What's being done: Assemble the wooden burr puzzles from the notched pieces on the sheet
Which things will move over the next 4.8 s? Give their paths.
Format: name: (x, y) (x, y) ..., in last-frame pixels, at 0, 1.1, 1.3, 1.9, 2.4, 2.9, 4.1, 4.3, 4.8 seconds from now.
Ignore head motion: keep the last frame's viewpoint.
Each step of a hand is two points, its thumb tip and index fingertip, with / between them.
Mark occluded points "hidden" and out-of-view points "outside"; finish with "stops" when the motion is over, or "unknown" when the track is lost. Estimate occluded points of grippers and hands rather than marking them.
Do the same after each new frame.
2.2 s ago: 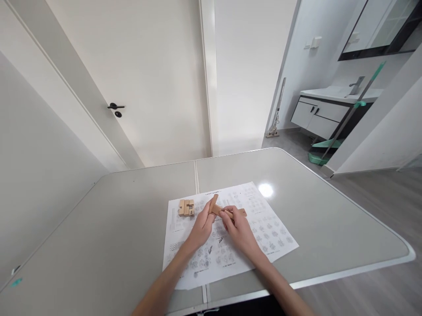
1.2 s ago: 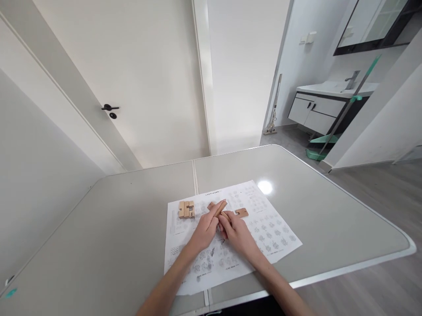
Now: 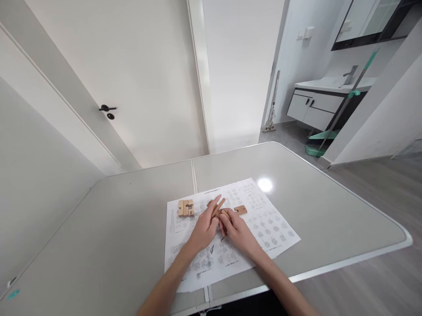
flat brown slotted wooden piece: (219, 206) (216, 206) (217, 206) (213, 208) (212, 211) (212, 216) (227, 189) (240, 184) (245, 183)
flat brown notched wooden piece: (217, 213) (218, 214) (218, 215) (216, 217) (213, 221) (213, 223) (226, 191) (238, 185) (244, 183)
flat brown notched wooden piece: (240, 210) (231, 214) (231, 216) (220, 198) (216, 208) (211, 215) (227, 190) (239, 184) (244, 183)
left hand: (220, 216)/(221, 197) (212, 200)/(218, 209) (212, 200)/(219, 210) (208, 199)/(216, 212) (210, 201)/(210, 214) (209, 201)/(214, 211) (192, 201)/(193, 198) (190, 213)/(185, 198) (192, 217)/(187, 200)
right hand: (222, 213)/(224, 225) (239, 218)/(236, 215) (240, 221)/(239, 221) (227, 197)/(223, 199) (224, 204)/(220, 205) (218, 214)/(217, 211) (234, 190)/(236, 192) (241, 184)/(243, 188) (238, 188)/(238, 184)

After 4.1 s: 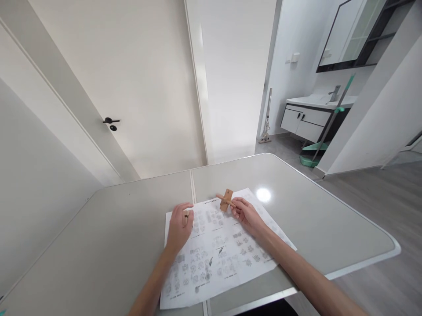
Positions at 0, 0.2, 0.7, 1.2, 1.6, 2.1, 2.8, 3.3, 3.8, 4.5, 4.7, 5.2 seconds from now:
flat brown slotted wooden piece: (226, 199) (238, 194) (243, 193) stops
flat brown notched wooden piece: (226, 201) (237, 195) (242, 193) stops
flat brown notched wooden piece: (226, 200) (237, 194) (242, 193) stops
pale notched wooden block: (180, 218) (180, 218) (180, 222) (200, 234) (197, 236) (191, 225) (187, 217) (198, 222) (197, 218) (205, 222) stops
pale notched wooden block: (185, 217) (185, 218) (185, 221) (205, 234) (206, 236) (205, 237) (205, 237) (205, 237) (205, 237) (207, 233) (207, 233) (205, 228)
pale notched wooden block: (190, 218) (189, 218) (189, 220) (211, 234) (212, 235) (215, 226) (216, 219) (217, 217) (216, 213) stops
left hand: (193, 211)/(193, 208) (191, 224)/(186, 208) (192, 227)/(188, 210) (214, 249)/(209, 220) (205, 253)/(203, 229) (187, 218)/(196, 222) (192, 216)/(195, 215) (195, 217)/(203, 219) (194, 215)/(195, 224) (205, 237)/(197, 239) (209, 243)/(203, 241) (200, 219)/(194, 233)
right hand: (233, 200)/(234, 203) (240, 195)/(242, 198) (236, 198)/(236, 195) (217, 224)/(217, 224) (213, 253)/(213, 230) (216, 240)/(213, 218) (215, 231)/(216, 210) (217, 227)/(216, 208) (216, 222)/(217, 205) stops

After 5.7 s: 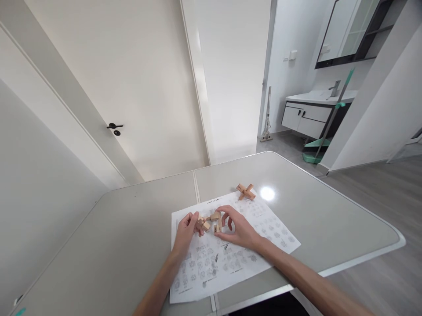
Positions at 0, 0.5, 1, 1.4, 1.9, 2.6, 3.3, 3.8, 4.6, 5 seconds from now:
pale notched wooden block: (213, 218) (213, 218) (213, 218) (213, 218) (213, 218) (213, 218) (213, 218) (213, 218) (218, 205) (219, 204)
pale notched wooden block: (204, 224) (206, 222) (211, 221) (214, 221) (213, 221) (220, 233) (223, 237) (200, 216) (203, 216) (206, 218)
pale notched wooden block: (218, 222) (219, 218) (213, 221) (215, 220) (214, 219) (218, 232) (220, 236) (197, 216) (201, 215) (204, 216)
left hand: (199, 212)/(200, 224) (204, 216)/(206, 214) (207, 216)/(210, 216) (211, 219)/(210, 221) (216, 223)/(212, 222) (218, 226)/(221, 227) (220, 229)/(220, 230) (196, 211)/(200, 214) (199, 212)/(203, 213) (203, 214)/(206, 214)
right hand: (217, 235)/(216, 213) (218, 230)/(218, 210) (212, 231)/(211, 212) (215, 230)/(212, 213) (214, 229)/(210, 215) (217, 216)/(224, 224) (217, 218)/(226, 226) (218, 222)/(213, 213) (223, 206)/(221, 206) (220, 210)/(223, 209)

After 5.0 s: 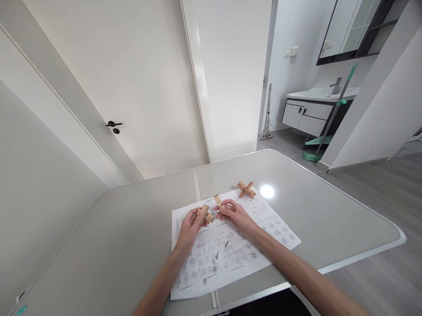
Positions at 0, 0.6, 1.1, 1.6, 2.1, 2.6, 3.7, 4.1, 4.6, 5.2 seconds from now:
pale notched wooden block: (219, 202) (221, 204) (224, 204) (219, 205) (216, 215) (215, 216) (215, 219) (215, 218) (214, 216) (214, 214)
pale notched wooden block: (204, 213) (208, 216) (206, 212) (210, 216) stops
left hand: (203, 211)/(206, 211) (206, 214)/(208, 213) (206, 214)/(209, 208) (209, 215)/(213, 215) (203, 213)/(205, 208) (215, 225)/(209, 207) (208, 221)/(209, 208) (209, 220)/(213, 210) (211, 221)/(211, 210) (209, 217)/(211, 211)
right hand: (221, 207)/(223, 206) (224, 202)/(220, 208) (223, 201)/(219, 207) (221, 205)/(219, 209) (216, 215)/(220, 217) (215, 218)/(223, 220) (216, 218)/(224, 220) (216, 217)/(223, 219) (216, 217)/(223, 218) (216, 216)/(217, 213)

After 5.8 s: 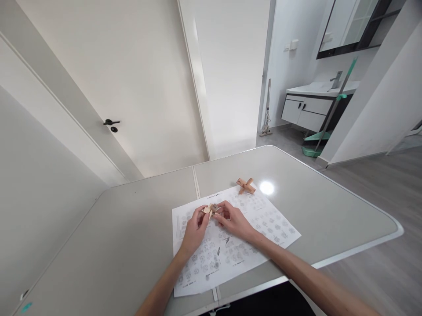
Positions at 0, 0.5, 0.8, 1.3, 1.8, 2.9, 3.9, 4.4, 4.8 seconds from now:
pale notched wooden block: (212, 211) (212, 210) (212, 210) (210, 220) (209, 221) (211, 220) (228, 188) stops
pale notched wooden block: (208, 212) (208, 211) (208, 211) (208, 219) (207, 221) (211, 220) (228, 188) stops
pale notched wooden block: (208, 212) (208, 212) (208, 211) (207, 218) (207, 221) (211, 220) (228, 188) stops
left hand: (208, 214)/(208, 208) (205, 212)/(207, 207) (217, 226)/(207, 204) (216, 228)/(212, 209) (214, 230)/(212, 211) (215, 229)/(210, 205) (205, 214)/(205, 213) (184, 205)/(185, 207) (165, 205)/(164, 208)
right hand: (214, 215)/(216, 210) (215, 215)/(217, 213) (215, 214)/(218, 212) (212, 219)/(222, 223) (213, 222)/(219, 229) (214, 211)/(222, 224) (220, 201)/(222, 206) (220, 201)/(227, 208) (230, 193)/(239, 205)

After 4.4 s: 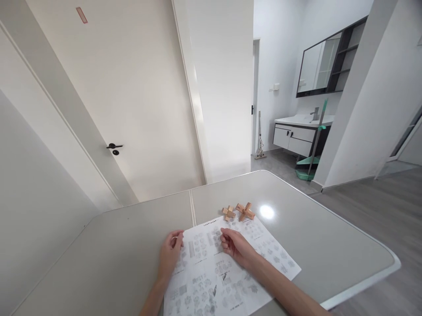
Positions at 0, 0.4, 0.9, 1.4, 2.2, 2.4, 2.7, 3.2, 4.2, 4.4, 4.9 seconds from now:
flat brown slotted wooden piece: (245, 211) (245, 211) (244, 212) (245, 210) (206, 246) (206, 247) (205, 247) (206, 250) (209, 249) (209, 239) (212, 238)
flat brown notched wooden piece: (246, 211) (246, 211) (243, 212) (245, 210) (206, 246) (206, 247) (205, 247) (204, 252) (207, 249) (203, 240) (207, 236)
flat brown notched wooden piece: (245, 211) (245, 211) (244, 212) (245, 210) (206, 246) (206, 247) (205, 247) (206, 248) (209, 249) (208, 256) (180, 239)
left hand: (183, 234)/(183, 235) (163, 233)/(162, 236) (163, 236)/(157, 247) (166, 235)/(160, 246) (213, 266)/(204, 233) (211, 262)/(204, 234) (210, 263)/(204, 234) (214, 266)/(207, 233) (215, 264)/(212, 243) (211, 258)/(212, 259) (182, 236)/(181, 230)
right hand: (220, 229)/(227, 237) (229, 220)/(240, 234) (249, 210)/(243, 220) (241, 213)/(241, 220) (216, 252)/(218, 260) (215, 254)/(217, 261) (214, 253)/(216, 259) (215, 242)/(213, 244) (215, 243)/(217, 246) (216, 238)/(219, 241) (219, 236)/(221, 239)

